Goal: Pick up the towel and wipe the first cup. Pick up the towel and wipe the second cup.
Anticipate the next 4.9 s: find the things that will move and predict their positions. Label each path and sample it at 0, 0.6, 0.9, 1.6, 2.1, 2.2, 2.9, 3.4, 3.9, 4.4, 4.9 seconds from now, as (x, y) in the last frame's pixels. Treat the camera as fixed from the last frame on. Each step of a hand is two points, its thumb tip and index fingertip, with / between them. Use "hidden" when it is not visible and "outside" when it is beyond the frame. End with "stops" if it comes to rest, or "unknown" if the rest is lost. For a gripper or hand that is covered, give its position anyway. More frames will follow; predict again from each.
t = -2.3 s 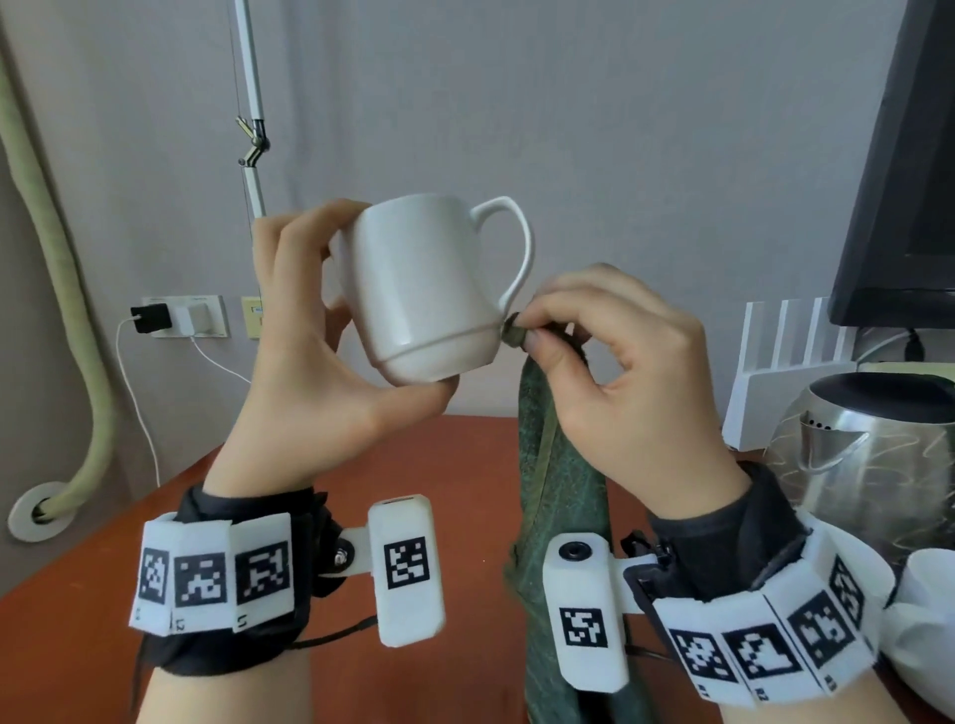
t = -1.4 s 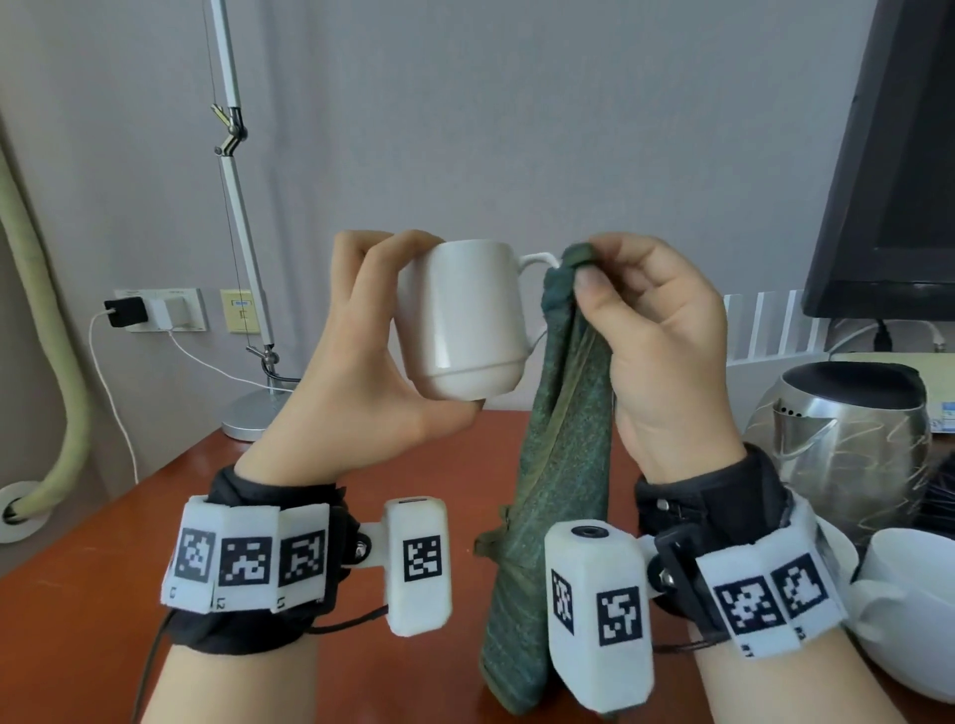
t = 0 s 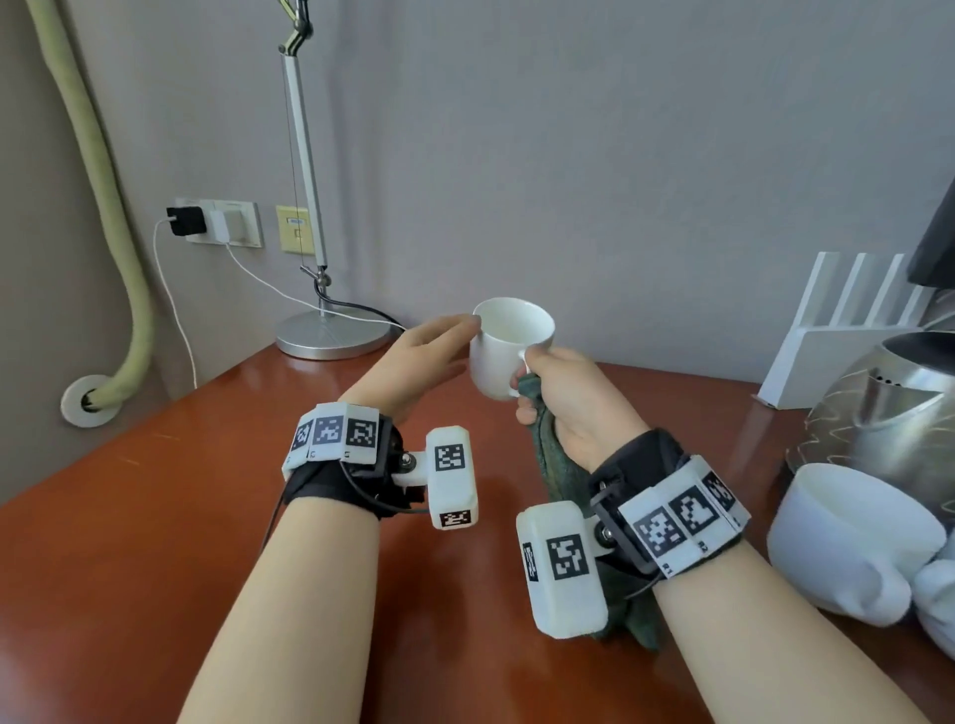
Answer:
white ceramic cup: (510, 346) (475, 405) (475, 406) (432, 397) (436, 391) (435, 390) (447, 397) stops
dark green towel: (575, 493) (554, 528) (565, 530) (539, 569) (534, 566) (532, 563) (536, 437) (540, 401) (561, 348) (750, 484) outside
left hand: (476, 324)/(489, 325) (452, 380)/(459, 384) (451, 380)/(460, 386) (417, 376)/(418, 378) (417, 366)/(423, 371) (416, 366)/(423, 371) (510, 296)/(515, 305) (538, 306)/(550, 322) (512, 242)/(522, 266) (731, 247)/(768, 328) outside
right hand: (529, 352)/(520, 370) (488, 401)/(475, 418) (475, 397)/(488, 432) (411, 420)/(452, 400) (415, 408)/(463, 386) (414, 405)/(462, 385) (608, 244)/(557, 256) (547, 278)/(544, 288) (621, 275)/(614, 285) (779, 312)/(705, 311) outside

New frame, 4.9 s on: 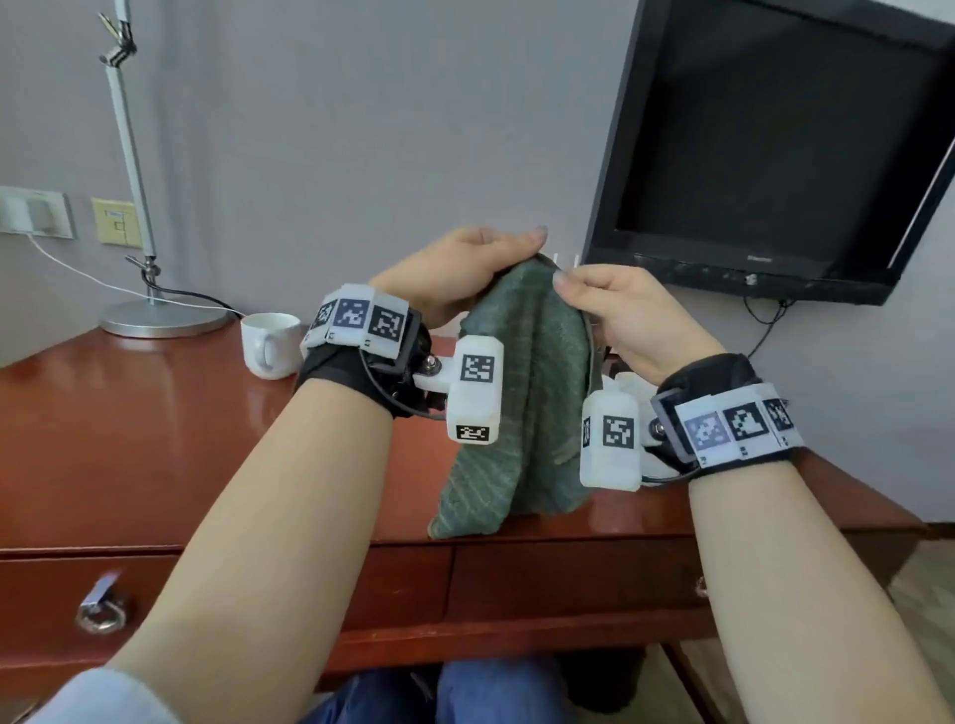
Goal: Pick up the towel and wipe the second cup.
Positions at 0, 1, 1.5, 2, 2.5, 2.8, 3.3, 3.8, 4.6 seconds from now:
dark green towel: (525, 391) (615, 422) (588, 452) (579, 458) (564, 453) (524, 437) (428, 340) (402, 299) (449, 278)
white ceramic cup with blue marks: (517, 395) (517, 395) (517, 395) (528, 394) (502, 362) (459, 306) (369, 243) (344, 185) (353, 193)
left hand: (540, 237)/(545, 291) (589, 366)/(571, 383) (538, 375)/(530, 361) (528, 425)/(524, 385) (500, 392)/(491, 343) (463, 342)/(442, 303) (366, 279)/(339, 240) (350, 223)/(317, 191) (357, 226)/(327, 196)
right hand: (550, 279)/(535, 292) (639, 312)/(627, 288) (600, 361)/(592, 333) (580, 368)/(572, 351) (560, 367)/(553, 344) (497, 330)/(499, 337) (438, 239)/(428, 239) (397, 237)/(382, 218) (406, 254)/(374, 228)

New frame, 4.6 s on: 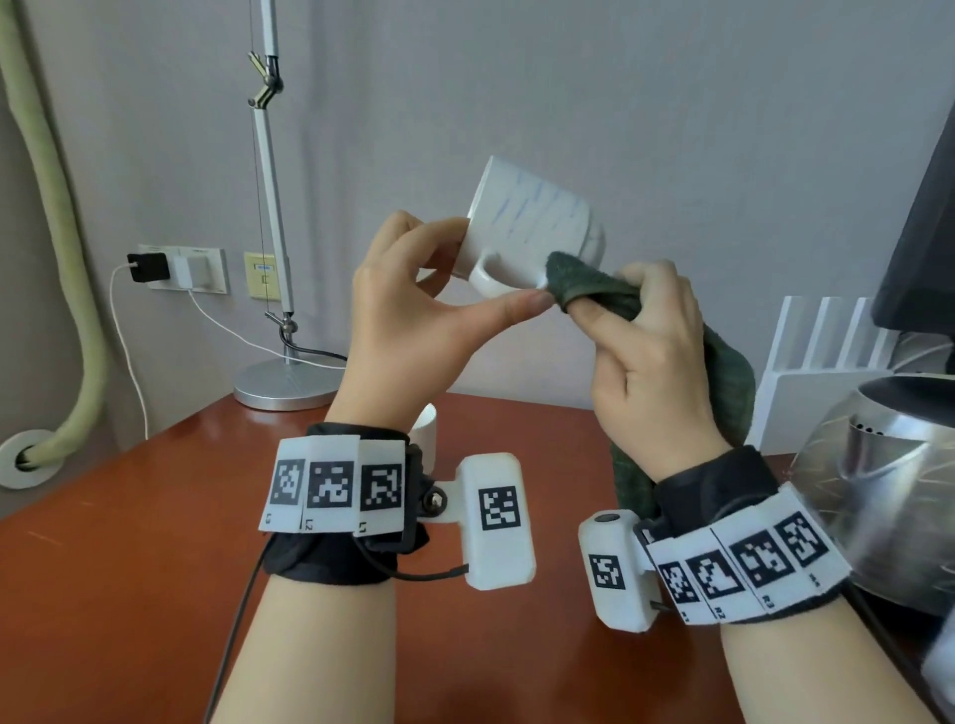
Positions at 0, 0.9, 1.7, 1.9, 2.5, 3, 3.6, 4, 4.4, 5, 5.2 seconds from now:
dark green towel: (716, 381) (723, 388) (734, 387) (725, 384) (738, 390) (730, 392) (724, 386) (738, 385) (737, 387) (741, 391) (750, 399)
white ceramic cup with blue marks: (533, 228) (541, 249) (543, 247) (554, 260) (562, 265) (561, 263) (560, 268) (576, 285) (583, 289) (588, 276) (564, 252)
left hand: (547, 292)/(494, 237) (555, 315)/(497, 255) (566, 318)/(503, 255) (563, 339)/(517, 267) (586, 340)/(526, 267) (589, 341)/(526, 265) (579, 350)/(532, 269) (603, 364)/(555, 281) (607, 366)/(559, 284) (605, 353)/(545, 282) (584, 329)/(510, 262)
right hand: (619, 328)/(568, 288) (626, 336)/(566, 302) (633, 332)/(573, 304) (623, 322)/(574, 297) (644, 329)/(588, 298) (625, 334)/(566, 310) (612, 326)/(563, 295) (621, 320)/(568, 288) (616, 322)/(564, 299) (629, 321)/(577, 285) (648, 332)/(595, 300)

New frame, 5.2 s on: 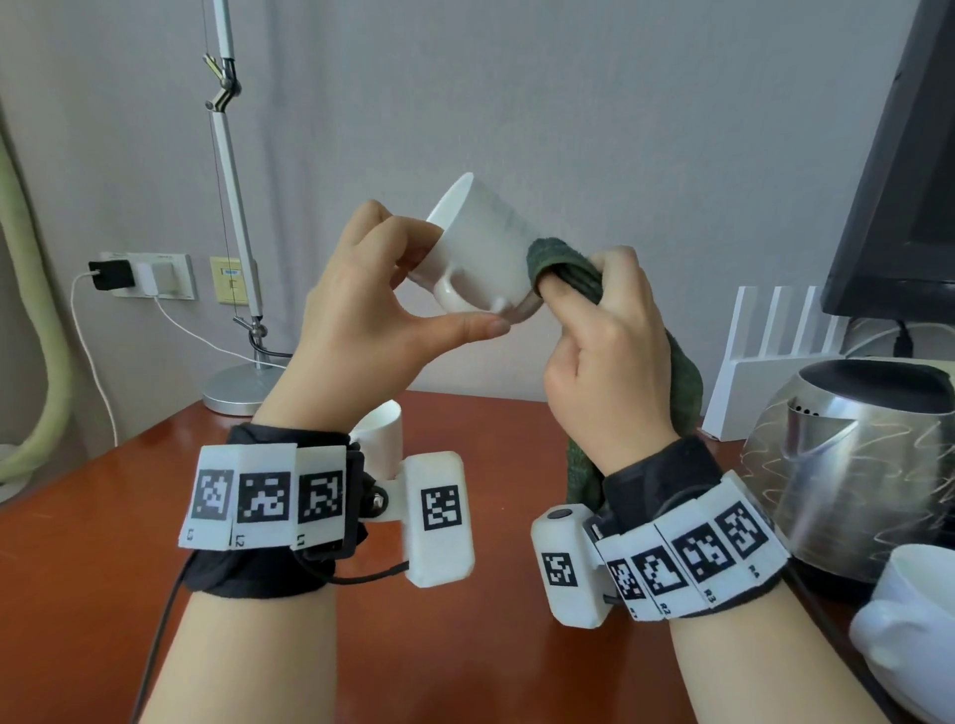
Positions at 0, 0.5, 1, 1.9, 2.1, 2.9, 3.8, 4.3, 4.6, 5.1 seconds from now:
dark green towel: (680, 385) (671, 389) (671, 390) (662, 390) (665, 398) (569, 443) (594, 458) (593, 446) (600, 426) (715, 348)
white ceramic cup with blue marks: (479, 249) (472, 231) (475, 228) (475, 246) (483, 250) (483, 236) (532, 271) (555, 249) (529, 239) (475, 214)
left hand: (514, 323)/(450, 261) (505, 308)/(436, 245) (501, 284)/(432, 239) (478, 258)/(457, 238) (485, 268)/(461, 244) (484, 293)/(444, 233) (506, 331)/(495, 235) (575, 322)/(510, 184) (537, 316)/(467, 198) (502, 291)/(413, 172)
right hand: (585, 324)/(538, 295) (581, 326)/(534, 286) (585, 327)/(541, 277) (569, 326)/(530, 281) (579, 321)/(543, 266) (570, 297)/(555, 243) (513, 313)/(532, 299) (526, 272)/(552, 274) (549, 265)/(544, 268) (600, 267)/(546, 237)

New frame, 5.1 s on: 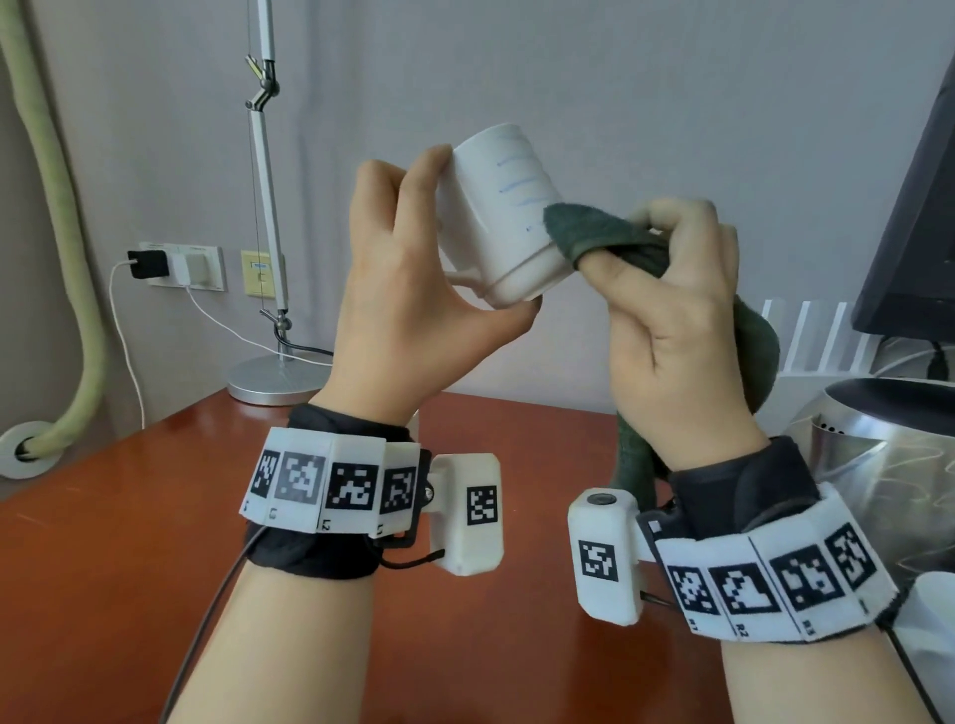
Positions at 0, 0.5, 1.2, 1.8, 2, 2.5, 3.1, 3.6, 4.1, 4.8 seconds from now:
dark green towel: (739, 358) (745, 368) (759, 367) (760, 366) (779, 366) (785, 367) (792, 373) (765, 370) (631, 440) (635, 441)
white ceramic cup with blue marks: (503, 216) (501, 225) (521, 232) (535, 245) (549, 252) (562, 266) (559, 269) (542, 256) (512, 243) (518, 250)
left hand: (525, 293)/(444, 174) (530, 302)/(450, 177) (543, 306)/(473, 177) (557, 314)/(497, 182) (560, 324)/(510, 193) (563, 332)/(532, 202) (557, 337)/(531, 200) (550, 331)/(497, 197) (520, 326)/(461, 199) (516, 333)/(470, 199)
right hand: (624, 273)/(573, 241) (631, 310)/(560, 286) (644, 297)/(580, 273) (636, 302)/(569, 289) (668, 293)/(606, 278) (672, 296)/(608, 280) (668, 291)/(608, 283) (640, 293)/(580, 283) (615, 299)/(558, 279) (624, 288)/(574, 281)

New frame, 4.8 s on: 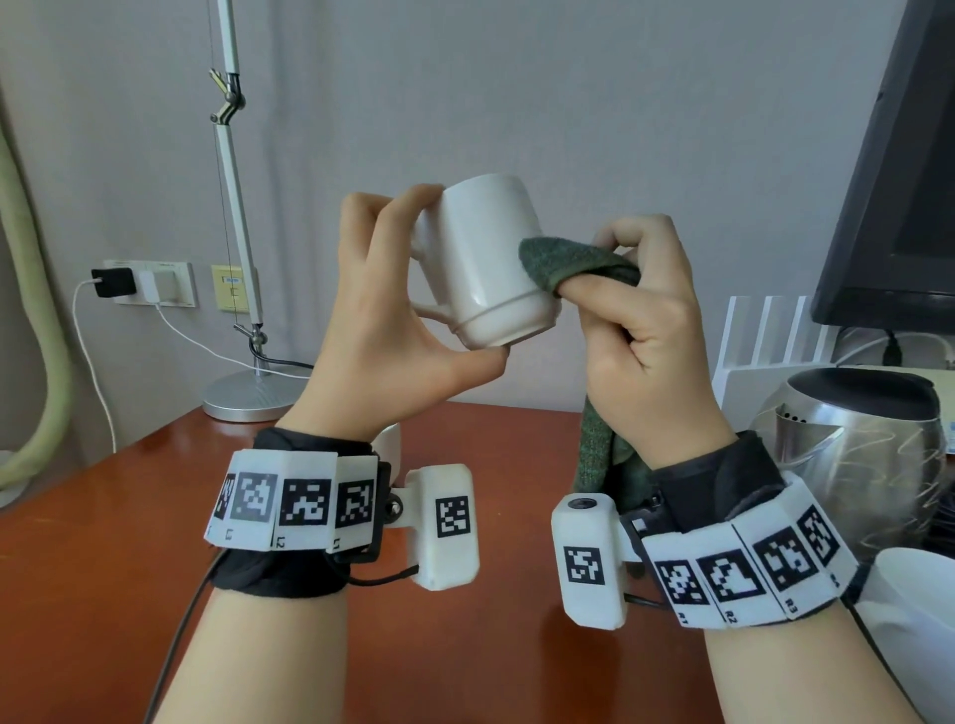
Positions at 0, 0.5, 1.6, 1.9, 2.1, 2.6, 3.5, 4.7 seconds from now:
dark green towel: (609, 440) (615, 443) (634, 438) (624, 416) (630, 416) (586, 458) (595, 461) (602, 436)
white ceramic cup with blue marks: (488, 260) (493, 263) (527, 228) (514, 233) (471, 216) (456, 222) (480, 231) (476, 226)
left hand: (490, 340)/(440, 211) (508, 339)/(444, 218) (541, 315)/(473, 198) (540, 322)/(458, 195) (498, 298)/(405, 183) (501, 304)/(402, 187) (527, 304)/(431, 191) (508, 307)/(420, 186)
right hand: (592, 293)/(544, 288) (615, 279)/(572, 255) (533, 297)/(554, 281) (590, 274)/(568, 287) (615, 257)/(596, 220) (564, 294)/(512, 246) (564, 302)/(510, 285) (574, 283)/(539, 264)

